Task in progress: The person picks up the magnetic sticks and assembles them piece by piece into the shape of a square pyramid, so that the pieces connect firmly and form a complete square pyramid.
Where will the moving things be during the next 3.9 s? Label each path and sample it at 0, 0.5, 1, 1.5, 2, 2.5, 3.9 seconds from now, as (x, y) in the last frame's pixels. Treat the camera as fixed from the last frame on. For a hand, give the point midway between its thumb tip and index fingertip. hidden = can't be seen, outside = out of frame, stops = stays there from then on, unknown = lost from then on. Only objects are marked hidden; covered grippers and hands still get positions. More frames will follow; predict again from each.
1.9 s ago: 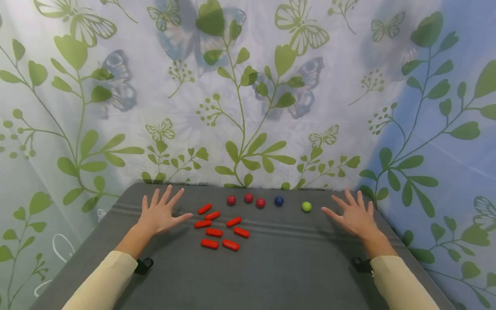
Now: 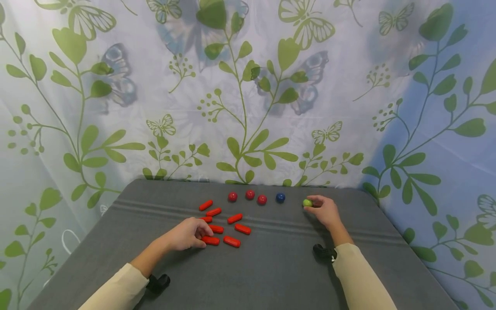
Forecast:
green magnetic ball: (307, 203) (308, 204) (305, 212) (298, 228) (290, 248) (285, 253) (282, 256)
red magnetic stick: (211, 240) (211, 241) (214, 242) (237, 250) (254, 250) (264, 253) (267, 256)
left hand: (212, 243) (212, 244) (216, 246) (240, 252) (258, 253) (267, 256) (262, 238)
right hand: (311, 203) (311, 203) (307, 211) (302, 229) (294, 249) (289, 256) (285, 258)

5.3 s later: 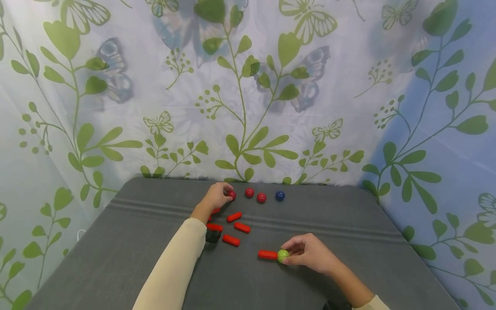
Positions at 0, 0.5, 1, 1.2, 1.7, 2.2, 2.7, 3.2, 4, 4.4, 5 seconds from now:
red magnetic ball: (232, 195) (233, 195) (245, 213) (248, 221) (251, 240) (253, 249) (255, 251) (254, 251) (254, 251) (254, 251) (262, 242)
left hand: (236, 195) (239, 196) (251, 215) (253, 223) (257, 243) (258, 252) (259, 254) (249, 243) (236, 242) (236, 244) (240, 244)
right hand: (287, 258) (289, 259) (289, 257) (290, 257) (290, 257) (289, 255) (289, 255) (286, 251) (271, 250) (271, 254) (274, 253)

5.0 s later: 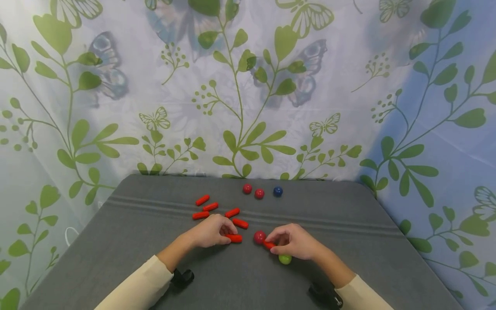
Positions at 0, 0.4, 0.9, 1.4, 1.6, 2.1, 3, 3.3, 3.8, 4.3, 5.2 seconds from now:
red magnetic stick: (270, 246) (275, 247) (277, 248) (278, 248) (279, 245) stops
red magnetic ball: (260, 238) (268, 235) (275, 235) (276, 234) (277, 233) stops
red magnetic stick: (233, 238) (240, 236) (249, 236) (256, 234) (258, 234) (264, 232) stops
left hand: (238, 240) (244, 239) (252, 239) (260, 238) (262, 237) (267, 235) (268, 233) (268, 232) (268, 231) (267, 229) (262, 201)
right hand: (272, 249) (276, 248) (280, 248) (280, 248) (282, 246) stops

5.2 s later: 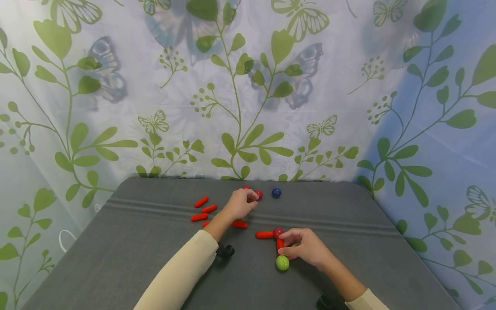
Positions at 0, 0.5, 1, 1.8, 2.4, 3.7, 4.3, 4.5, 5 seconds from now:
green magnetic ball: (282, 263) (283, 263) (283, 262) (283, 263) (283, 263) (283, 262) (283, 262) (285, 262) (264, 262)
red magnetic ball: (258, 195) (258, 195) (260, 194) (262, 197) (259, 202) (252, 232) (252, 232) (252, 233) (259, 222)
left hand: (261, 202) (261, 193) (263, 194) (266, 197) (264, 202) (256, 235) (255, 235) (257, 237) (272, 259)
right hand: (282, 246) (283, 246) (283, 246) (283, 246) (284, 242) (285, 242) (286, 236) (282, 230) (283, 238)

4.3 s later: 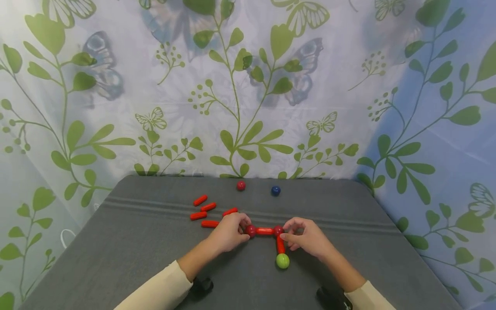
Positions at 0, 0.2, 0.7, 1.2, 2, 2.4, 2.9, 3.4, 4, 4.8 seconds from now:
green magnetic ball: (283, 261) (284, 261) (263, 261) (252, 262) (247, 258) stops
red magnetic stick: (281, 245) (281, 245) (273, 249) (268, 258) stops
red magnetic ball: (278, 232) (278, 232) (281, 239) (283, 254) (280, 259) stops
red magnetic stick: (265, 231) (265, 232) (269, 230) (276, 239) (276, 243) (276, 243) (276, 243) (277, 244) stops
red magnetic ball: (251, 231) (251, 232) (258, 221) (272, 227) (274, 230) stops
red magnetic stick: (209, 224) (209, 224) (209, 224) (209, 224) (209, 224) (209, 224) (209, 224) (210, 224) (210, 224) (235, 228)
left hand: (254, 234) (256, 236) (271, 258) (262, 266) (257, 261) (235, 233) (214, 222) (214, 224) (214, 226) (240, 230)
right hand: (285, 235) (282, 229) (282, 237) (284, 248) (281, 239) (279, 226) (276, 227) (277, 230) stops

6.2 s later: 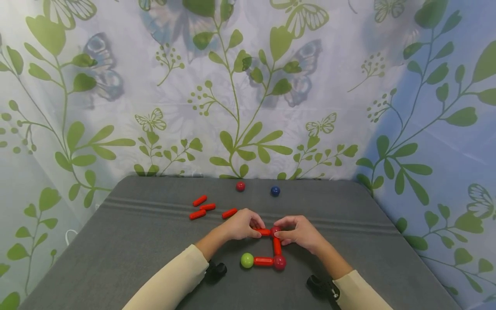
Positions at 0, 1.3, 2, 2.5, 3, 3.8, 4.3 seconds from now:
blue magnetic ball: (275, 191) (275, 191) (275, 192) (272, 196) (269, 200) (252, 220) (245, 230)
left hand: (266, 235) (276, 189) (281, 193) (279, 197) (276, 200) (259, 223) (250, 234)

